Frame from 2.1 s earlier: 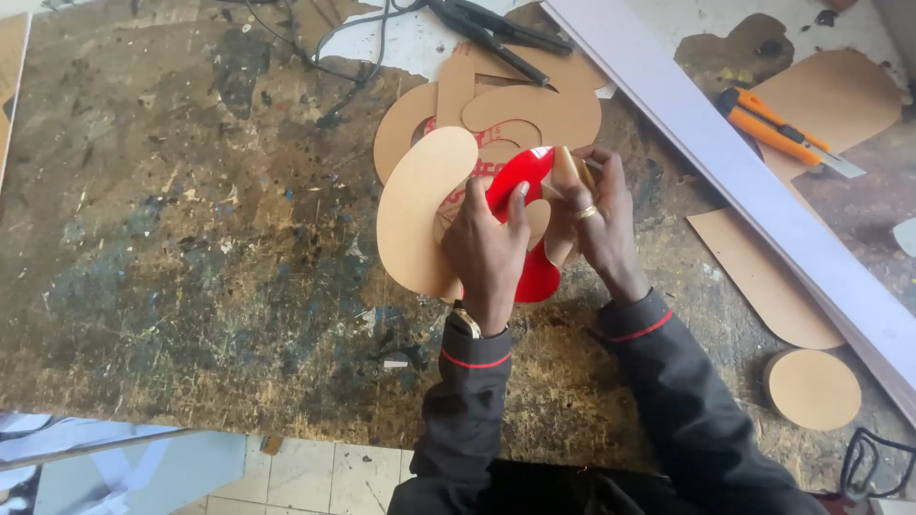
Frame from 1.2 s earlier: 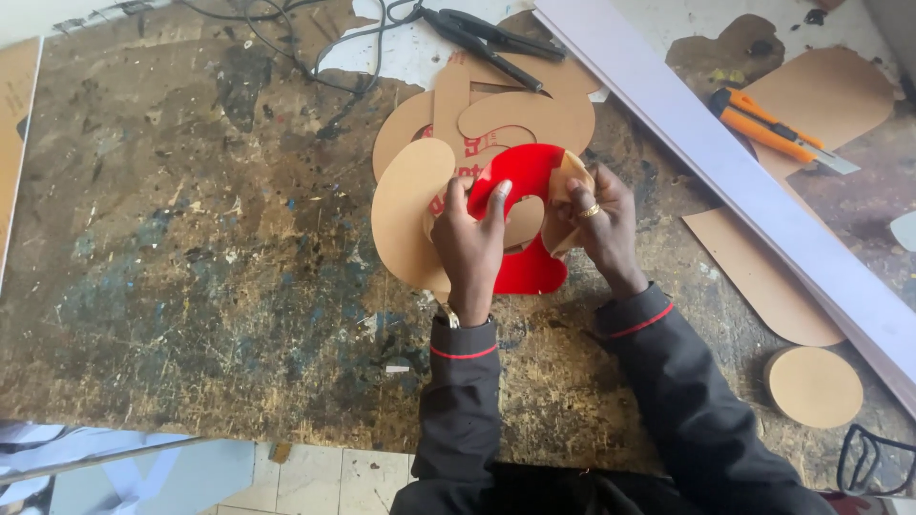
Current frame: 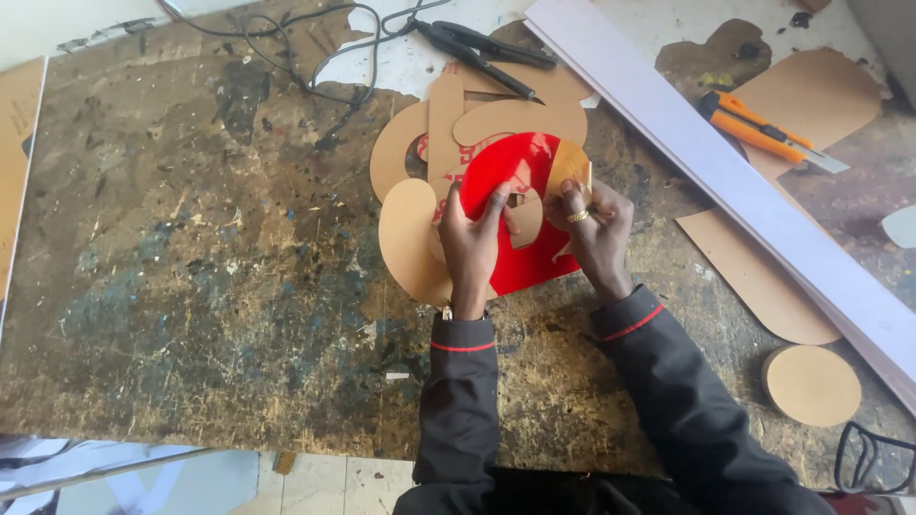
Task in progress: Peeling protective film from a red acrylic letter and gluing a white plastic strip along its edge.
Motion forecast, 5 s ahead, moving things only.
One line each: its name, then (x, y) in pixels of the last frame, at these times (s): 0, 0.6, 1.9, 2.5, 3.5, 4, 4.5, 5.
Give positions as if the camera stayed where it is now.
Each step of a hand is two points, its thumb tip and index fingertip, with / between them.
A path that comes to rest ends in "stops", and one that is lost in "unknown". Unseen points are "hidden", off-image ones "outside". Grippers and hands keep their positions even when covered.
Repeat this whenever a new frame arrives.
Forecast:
red acrylic letter: (494, 222) (485, 235) (469, 223) (425, 217) (513, 184) (517, 181) stops
brown protective paper film: (570, 172) (570, 165) (567, 181) (561, 265) (561, 260) (566, 259) (522, 236) (523, 233)
left hand: (504, 184)/(493, 184) (467, 173)/(456, 169) (456, 194)/(444, 187) (372, 193)/(388, 186) (470, 214)/(462, 173) (502, 210)/(502, 188) (503, 205)/(504, 201) (502, 214)/(501, 216)
right hand: (552, 177)/(553, 211) (580, 174)/(568, 195) (566, 180)/(564, 188) (536, 199)/(523, 184) (554, 188)/(544, 202) (564, 179)/(554, 193) (564, 178)/(554, 192) (567, 164)/(555, 182)

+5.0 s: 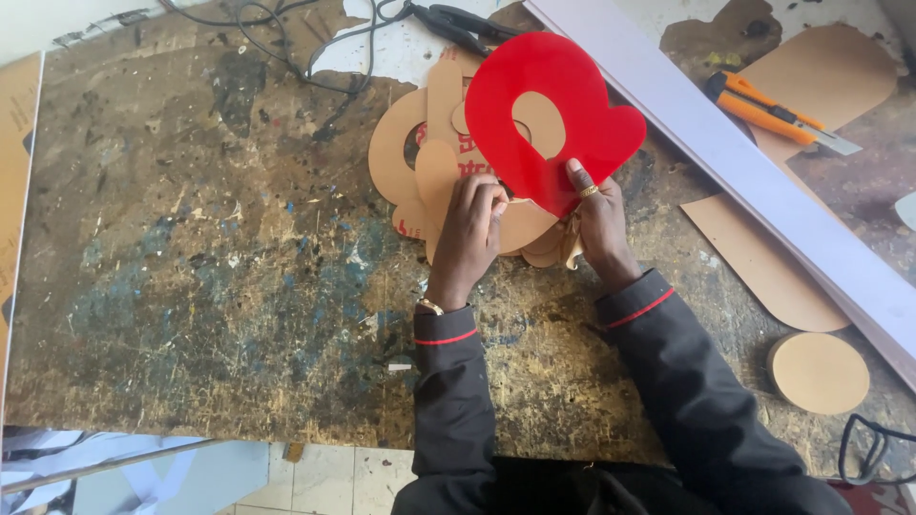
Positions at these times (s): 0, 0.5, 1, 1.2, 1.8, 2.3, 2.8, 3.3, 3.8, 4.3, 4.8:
red acrylic letter: (524, 169) (522, 172) (532, 171) (534, 171) (545, 167) (573, 120) (458, 143) (509, 241) (522, 222) (538, 214) (546, 214)
brown protective paper film: (524, 223) (528, 229) (538, 228) (539, 231) (548, 234) (574, 245) (568, 285) (472, 179) (520, 133) (604, 96) (632, 134)
left hand: (503, 204)/(502, 206) (524, 205)/(522, 204) (524, 208)/(525, 212) (528, 210)/(531, 211) (532, 212)/(537, 212) (450, 186)/(437, 170) (448, 189)/(442, 194) (469, 196)/(495, 181) (498, 178)/(522, 180) (485, 175)/(500, 163) (492, 182)/(503, 172)
right hand: (568, 152)/(556, 171) (570, 160)/(560, 173) (572, 150)/(560, 164) (576, 152)/(566, 166) (584, 145)/(575, 159) (605, 145)/(590, 159) (505, 241)/(494, 254) (483, 201)/(485, 141) (526, 140)/(542, 139) (638, 86)/(639, 102) (665, 83)/(646, 96)

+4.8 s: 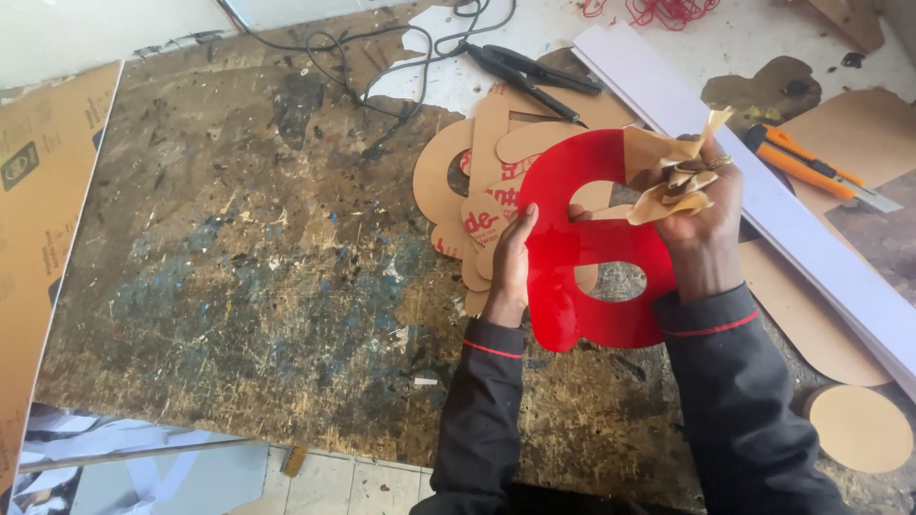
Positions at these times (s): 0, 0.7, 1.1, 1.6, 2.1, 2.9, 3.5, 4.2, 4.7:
red acrylic letter: (584, 240) (568, 226) (569, 229) (567, 223) (537, 222) (540, 229) stops
brown protective paper film: (673, 172) (654, 158) (641, 165) (656, 175) (733, 203) (587, 231) (498, 248) (562, 208) (502, 215)
left hand: (535, 206)/(543, 198) (556, 213)/(549, 201) (557, 210)/(551, 206) (522, 199)/(511, 192) (483, 204)/(483, 198) (521, 211)/(528, 202) (450, 208)/(506, 230) (594, 235)/(584, 191) (522, 232)/(502, 186)
right hand: (708, 127)/(688, 138) (615, 154)/(669, 121) (628, 162)/(632, 166) (663, 135)/(662, 134) (773, 122)/(780, 74) (529, 198)/(502, 200) (480, 268)/(487, 209) (598, 184)/(546, 192) (579, 192)/(562, 198)

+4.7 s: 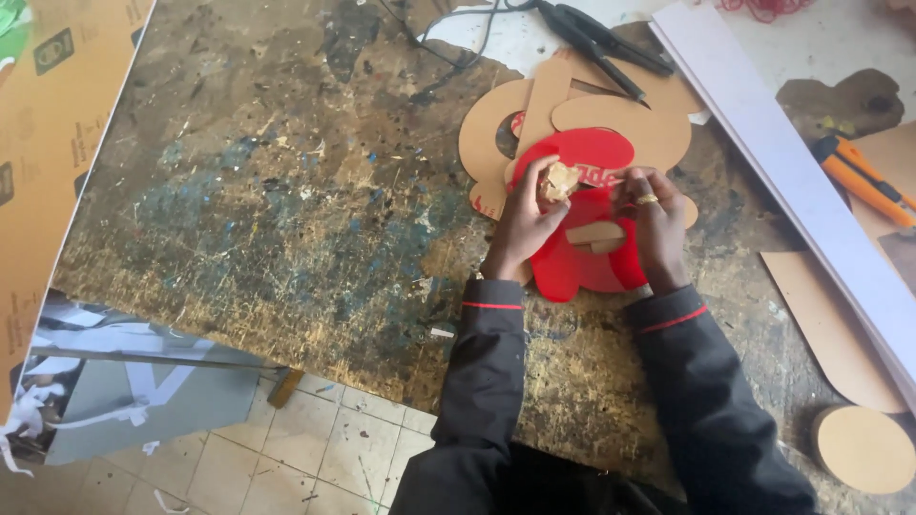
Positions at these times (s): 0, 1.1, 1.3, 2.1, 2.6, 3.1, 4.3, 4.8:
brown protective paper film: (558, 180) (356, 173) stops
long white plastic strip: (806, 200) (852, 250) (859, 246) (632, 305) (623, 314) (585, 318) (589, 301) (533, 298)
left hand: (569, 204)/(558, 153) (583, 229)/(572, 210) (623, 257)/(614, 231) (490, 266)/(487, 268) (428, 240)/(400, 234) (439, 262)/(384, 263) (360, 224)/(351, 261) (536, 355)/(556, 303)
right hand: (635, 173)/(615, 176) (813, 259)/(858, 232) (824, 254)/(867, 243) (684, 353)/(683, 335) (692, 330)/(691, 326) (739, 407)/(704, 343) (731, 390)/(725, 326) (611, 358)/(617, 353)

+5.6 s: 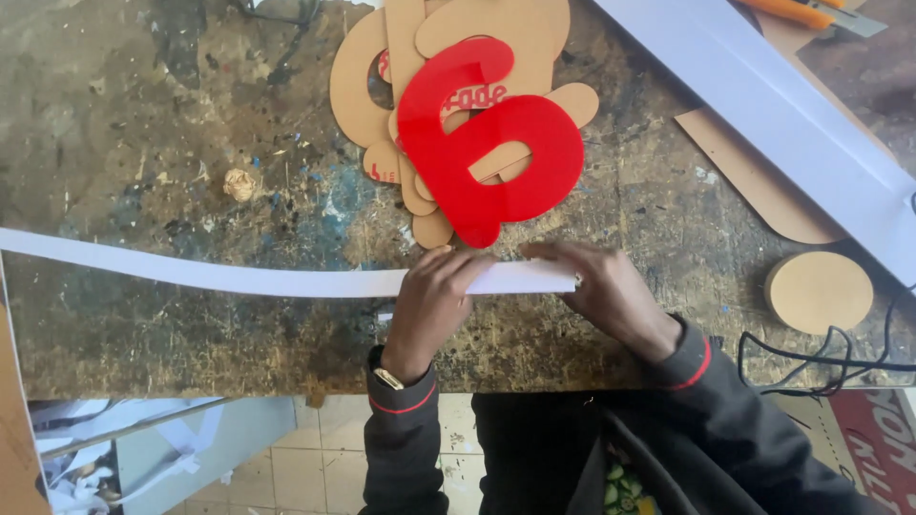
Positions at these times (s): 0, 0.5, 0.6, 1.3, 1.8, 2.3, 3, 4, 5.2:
red acrylic letter: (484, 133) (491, 140) (494, 154) (563, 296) (541, 270) (544, 256) (544, 245) (610, 288) (595, 282)
long white plastic strip: (293, 283) (276, 294) (281, 290) (262, 266) (247, 229) (321, 291) (322, 312) (312, 228) (338, 206)
left hand: (467, 281)/(498, 260) (460, 281)/(475, 263) (461, 286)/(479, 272) (454, 248)/(463, 214) (426, 167)/(430, 130) (515, 289)/(533, 280) (543, 283)/(584, 261) (565, 229)/(568, 226) (555, 229)/(566, 232)
right hand: (563, 284)/(522, 250) (484, 247)/(492, 203) (485, 258)/(493, 198) (601, 384)/(581, 327) (596, 352)/(577, 320) (617, 288)/(626, 256) (583, 314)/(640, 260) (617, 309)/(614, 280) (600, 256)/(615, 262)

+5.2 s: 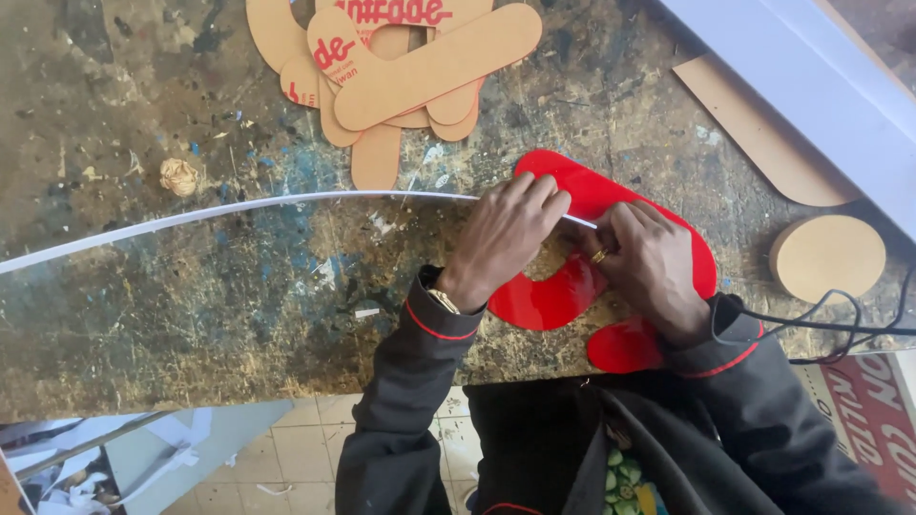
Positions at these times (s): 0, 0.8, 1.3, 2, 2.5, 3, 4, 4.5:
red acrylic letter: (590, 272) (590, 272) (590, 272) (590, 272) (590, 272) (590, 272) (581, 242) (585, 239)
long white plastic strip: (293, 199) (296, 193) (295, 210) (302, 191) (301, 189) (304, 164) (311, 174) (318, 174)
left hand: (542, 206)/(554, 209) (526, 232)/(530, 167) (523, 196)/(492, 208) (533, 205)/(502, 211) (539, 211)/(558, 182) (538, 213)/(559, 209) (540, 212)/(542, 206) (544, 212)/(543, 203)
right hand: (592, 232)/(609, 238) (607, 210)/(606, 228) (605, 206)/(605, 196) (597, 214)/(598, 205) (590, 221)/(618, 186) (577, 229)/(584, 221) (568, 258)/(579, 204) (569, 253)/(582, 208)

